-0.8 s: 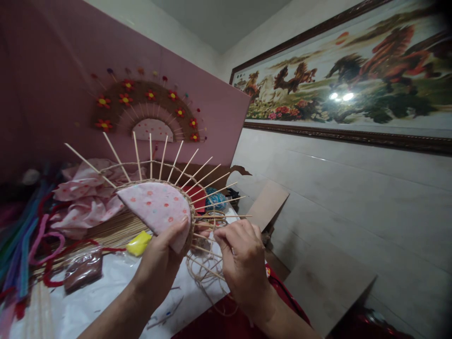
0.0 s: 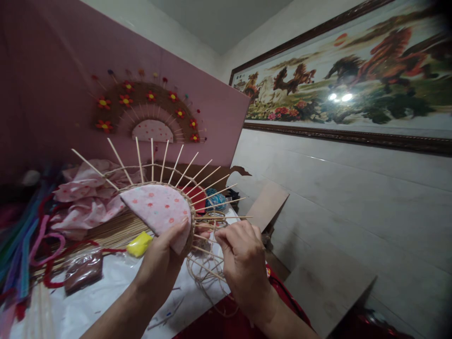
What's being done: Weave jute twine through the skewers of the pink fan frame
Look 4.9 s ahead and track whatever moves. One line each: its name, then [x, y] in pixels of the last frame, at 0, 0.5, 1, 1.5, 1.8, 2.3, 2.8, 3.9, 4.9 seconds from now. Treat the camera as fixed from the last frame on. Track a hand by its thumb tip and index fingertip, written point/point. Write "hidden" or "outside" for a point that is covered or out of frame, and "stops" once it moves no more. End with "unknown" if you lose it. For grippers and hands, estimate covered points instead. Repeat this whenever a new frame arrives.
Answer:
pink fan frame with skewers: [160, 199] [160, 199] [159, 199] [157, 199] [151, 196] [141, 195] [138, 191] [141, 196] [146, 197]
jute twine: [207, 263] [207, 263] [207, 263] [208, 264] [213, 268] [213, 267] [215, 267] [197, 265] [197, 269]
left hand: [191, 222]/[202, 218] [191, 222]/[202, 217] [191, 222]/[200, 216] [190, 219]/[199, 213] [184, 217]/[193, 212] [172, 210]/[178, 203] [172, 210]/[178, 202] [174, 210]/[183, 204] [190, 220]/[197, 215]
right hand: [218, 234]/[218, 244] [218, 235]/[217, 244] [219, 234]/[217, 243] [220, 236]/[214, 239] [250, 234]/[243, 233] [222, 260]/[221, 243] [242, 247]/[243, 247] [204, 277]/[204, 274] [203, 266]/[204, 263]

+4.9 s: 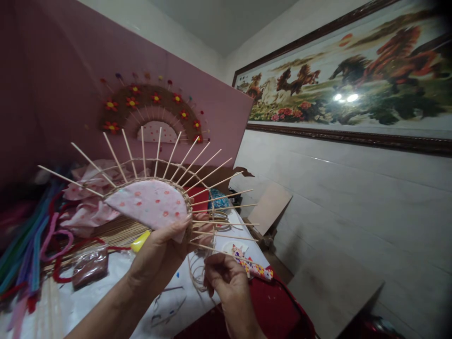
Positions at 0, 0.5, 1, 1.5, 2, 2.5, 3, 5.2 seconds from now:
jute twine: [201, 266] [208, 267] [212, 269] stops
floral hot glue gun: [250, 264] [250, 264] [250, 264] [246, 263] [248, 261] [247, 259] [246, 262] [244, 252]
right hand: [206, 265]/[207, 263] [223, 252]/[223, 252] [246, 251]/[243, 249] [254, 274]/[243, 255] [254, 270]/[247, 259] [257, 272]/[252, 260] [255, 277]/[246, 259] [256, 264]/[248, 253]

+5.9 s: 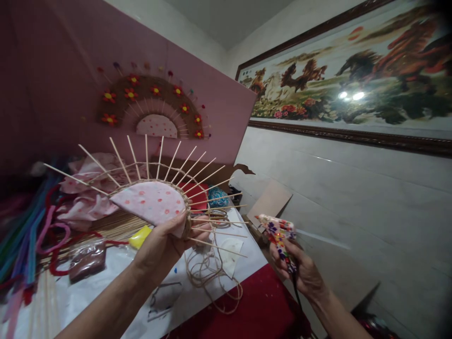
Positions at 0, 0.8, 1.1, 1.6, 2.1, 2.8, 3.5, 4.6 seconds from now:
pink fan frame with skewers: [152, 195] [150, 194] [150, 194] [150, 193] [150, 194] [150, 194] [148, 194] [130, 189]
floral hot glue gun: [278, 236] [243, 253] [241, 250] [242, 249] [243, 250] [245, 252] [248, 253] [255, 244]
left hand: [190, 214]/[197, 217] [194, 213]/[204, 212] stops
right hand: [282, 239]/[277, 247] [241, 267]/[246, 309] [237, 266]/[244, 307] [238, 265]/[244, 306] [239, 266]/[244, 305] [242, 267]/[245, 306] [242, 268]/[246, 308] [258, 252]/[255, 241]

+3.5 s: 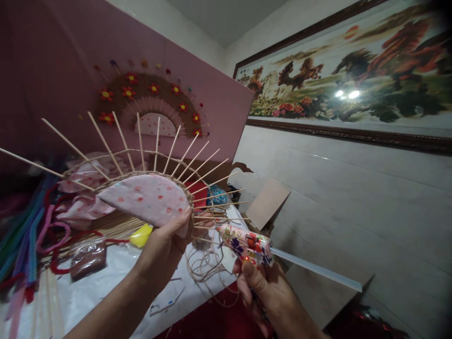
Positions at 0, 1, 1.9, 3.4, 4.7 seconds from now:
pink fan frame with skewers: [148, 191] [131, 187] hidden [141, 193] [145, 195]
jute twine: [209, 264] [209, 264] [209, 264] [200, 261] [199, 262]
floral hot glue gun: [247, 247] [254, 240] [256, 266] stops
left hand: [193, 210]/[200, 208] [178, 202]/[181, 200] unknown
right hand: [241, 261]/[246, 300] [257, 247]/[254, 237] [226, 261]/[225, 260] [209, 240]/[210, 242] [208, 240]/[208, 243]

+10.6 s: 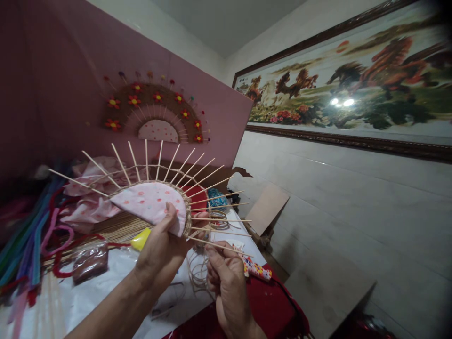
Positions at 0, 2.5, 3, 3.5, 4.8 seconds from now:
right hand: [209, 246]/[208, 253] [210, 252]/[207, 262] [209, 253]/[206, 261] [210, 254]/[207, 262] [208, 252]/[203, 261]

